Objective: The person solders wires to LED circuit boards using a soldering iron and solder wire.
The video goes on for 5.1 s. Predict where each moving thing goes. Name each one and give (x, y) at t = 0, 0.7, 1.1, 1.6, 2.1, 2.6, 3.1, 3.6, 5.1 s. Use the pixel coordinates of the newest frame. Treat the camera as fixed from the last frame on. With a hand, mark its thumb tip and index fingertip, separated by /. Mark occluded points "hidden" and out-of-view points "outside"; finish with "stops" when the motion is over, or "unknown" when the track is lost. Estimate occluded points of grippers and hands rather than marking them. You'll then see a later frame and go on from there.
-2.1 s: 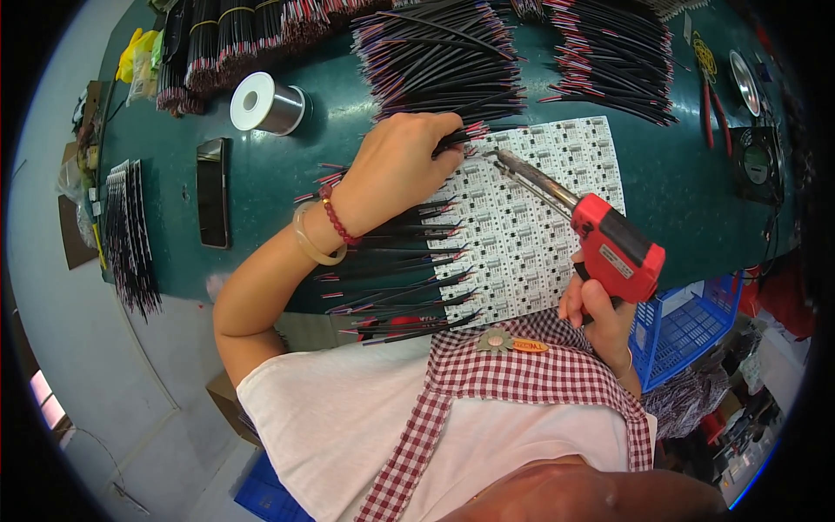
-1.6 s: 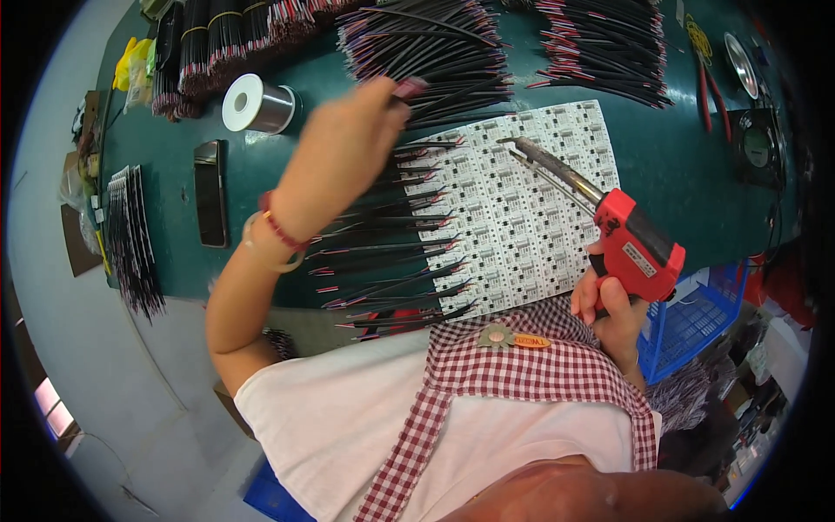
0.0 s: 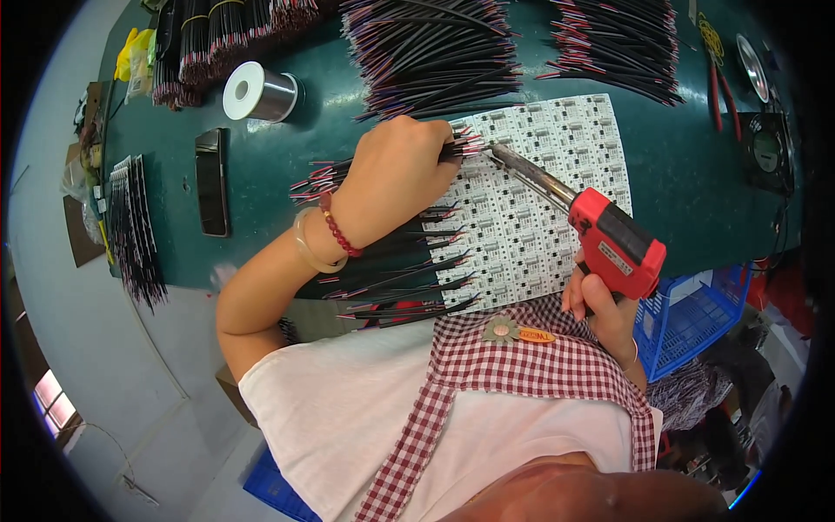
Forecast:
red soldering gun: (604, 238) (611, 243) (607, 246) (614, 250) (608, 250) (623, 252) (624, 256) hidden (615, 261)
small bunch of black wires: (455, 146) (457, 145) (457, 144) (458, 145) (459, 144) (461, 151) (451, 176) (455, 174) (468, 169)
left hand: (453, 156)/(435, 151) (453, 154)/(435, 152) (456, 155)/(439, 152) (460, 153)/(442, 146) (463, 154)/(446, 146) (453, 160)/(445, 146) (456, 183)/(442, 167) (462, 184)/(443, 174) (461, 175)/(445, 172)
right hand: (584, 277)/(575, 261) (590, 281)/(581, 252) (585, 283)/(575, 274) (592, 286)/(582, 253) (587, 286)/(577, 267) (604, 291)/(590, 254) (609, 294)/(593, 257) unknown

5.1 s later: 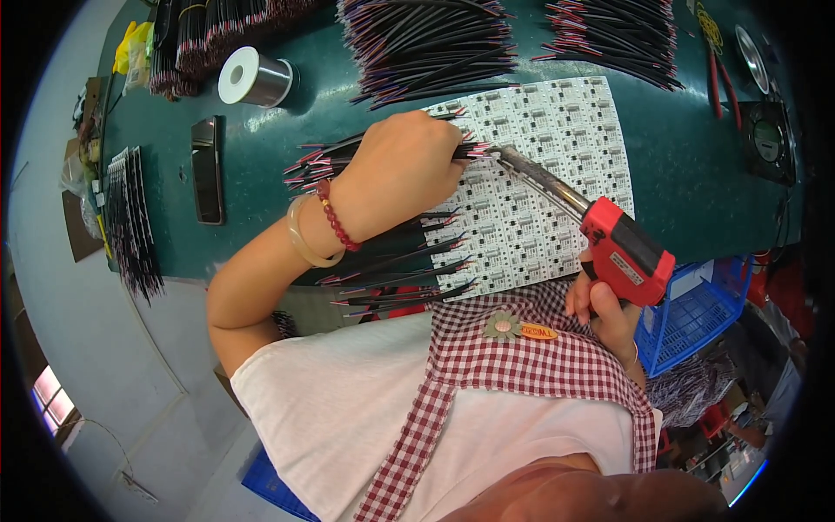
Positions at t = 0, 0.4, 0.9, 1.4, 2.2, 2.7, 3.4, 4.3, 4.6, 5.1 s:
red soldering gun: (616, 247) (612, 245) (611, 247) (611, 247) (613, 252) (612, 253) (613, 253) (612, 256) (618, 258) (629, 259)
small bunch of black wires: (463, 151) (464, 151) (466, 150) (469, 150) (469, 154) (470, 156) (470, 156) (469, 154) (469, 154) (362, 121)
left hand: (456, 157)/(440, 155) (455, 159)/(438, 154) (456, 158)/(440, 153) (455, 157)/(442, 152) (457, 161)/(443, 154) (456, 164)/(445, 153) (455, 166)/(443, 154) (456, 166)/(448, 150) (457, 166)/(449, 150) (349, 138)/(357, 123)
right hand: (590, 283)/(581, 250) (594, 284)/(582, 250) (589, 286)/(582, 259) (587, 283)/(580, 255) (590, 286)/(581, 256) (585, 289)/(576, 261) (589, 290)/(580, 260) (591, 289)/(580, 275) (593, 293)/(581, 258) (610, 293)/(594, 253)

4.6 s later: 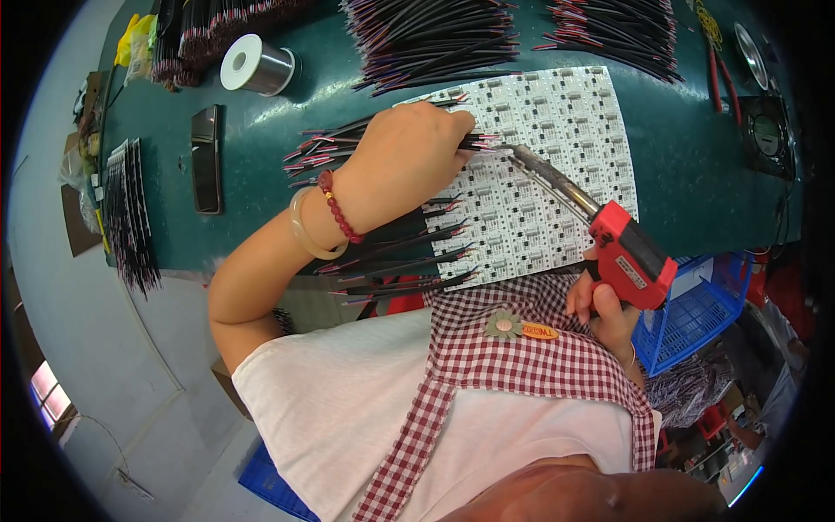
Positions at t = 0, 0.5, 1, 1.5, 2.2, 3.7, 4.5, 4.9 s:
red soldering gun: (621, 249) (632, 249) (641, 250) (615, 249) (622, 259) (623, 261) (626, 263) (618, 263)
small bunch of black wires: (470, 142) (361, 105) (446, 185) (453, 175) (460, 175) stops
left hand: (457, 155)/(449, 139) (349, 123)/(357, 107) (456, 197)/(442, 187) (450, 182)/(444, 167) (455, 181)/(448, 166) (455, 177)/(452, 162) stops
right hand: (595, 284)/(583, 249) (613, 284)/(596, 244) (623, 288)/(606, 248) (600, 288)/(585, 254) (596, 297)/(586, 260) (598, 298)/(589, 262) (603, 300)/(592, 258) (597, 299)/(586, 265)

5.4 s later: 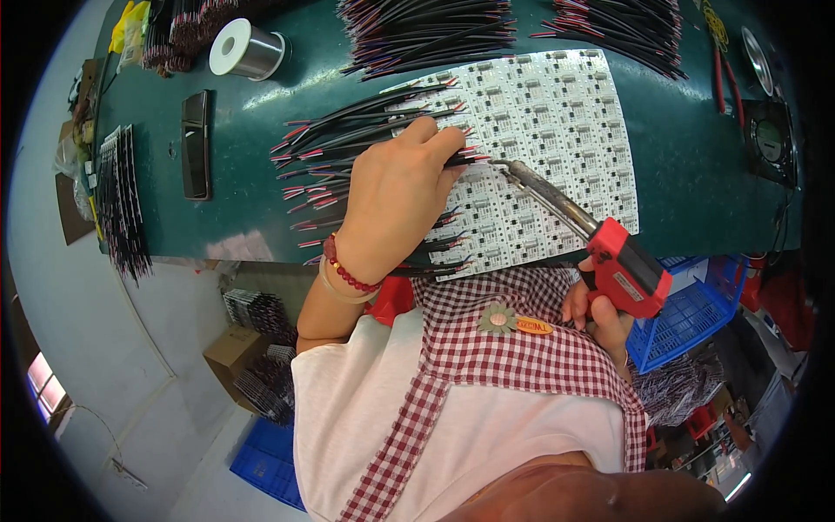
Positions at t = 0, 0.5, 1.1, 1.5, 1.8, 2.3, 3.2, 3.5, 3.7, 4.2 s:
small bunch of black wires: (457, 158) (432, 143) (460, 179) (464, 186) stops
left hand: (453, 167)/(448, 150) (427, 156)/(424, 140) (465, 192)/(451, 177) (454, 190)/(446, 183) (455, 187)/(443, 183) stops

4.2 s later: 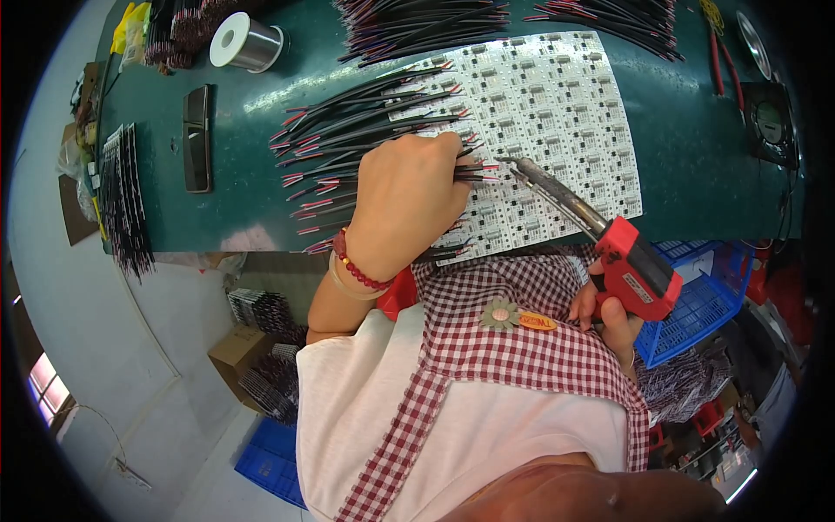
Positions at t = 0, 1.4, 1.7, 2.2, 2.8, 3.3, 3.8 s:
small bunch of black wires: (466, 172) (466, 163) (467, 164) (437, 152) (461, 197) stops
left hand: (459, 168)/(443, 166) (459, 168)/(453, 159) (458, 168)/(450, 159) (423, 151)/(432, 135) (461, 199)/(459, 190) (462, 200)/(456, 189) (460, 195)/(451, 185)

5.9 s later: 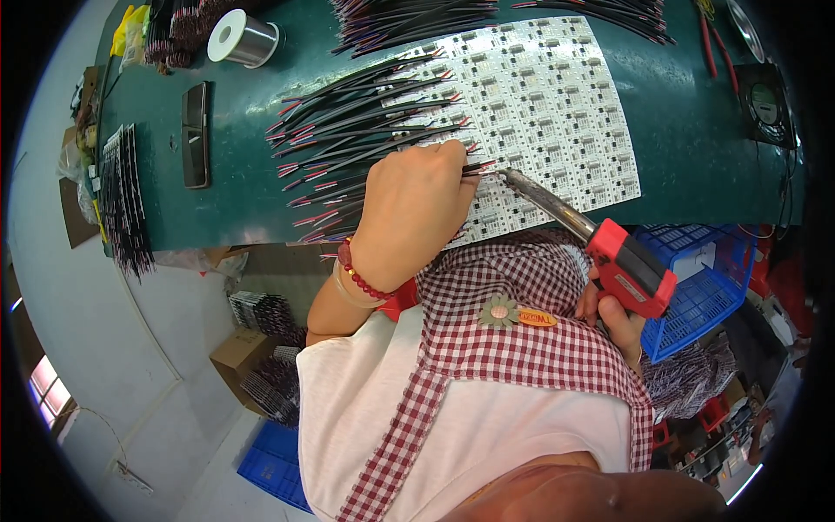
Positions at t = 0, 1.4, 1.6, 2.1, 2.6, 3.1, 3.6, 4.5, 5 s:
red soldering gun: (620, 262) (621, 267) (618, 269) (624, 270) (625, 266) (640, 267) (627, 268) stops
small bunch of black wires: (471, 168) (473, 174) (474, 174) (476, 171) (462, 170) (465, 201) (463, 215) (469, 215) hidden
left hand: (472, 176)/(449, 176) (471, 182)/(451, 176) (471, 183)/(453, 176) (471, 180)/(452, 173) (463, 174)/(449, 169) (470, 203)/(465, 196) (474, 200)/(455, 203) (478, 189)/(454, 203) unknown
right hand: (603, 303)/(590, 264) (599, 306)/(588, 274) (601, 307)/(589, 271) (602, 308)/(592, 263) (607, 304)/(594, 260) (626, 305)/(609, 260) (613, 308)/(595, 266) (599, 312)/(591, 266) (609, 311)/(595, 266)

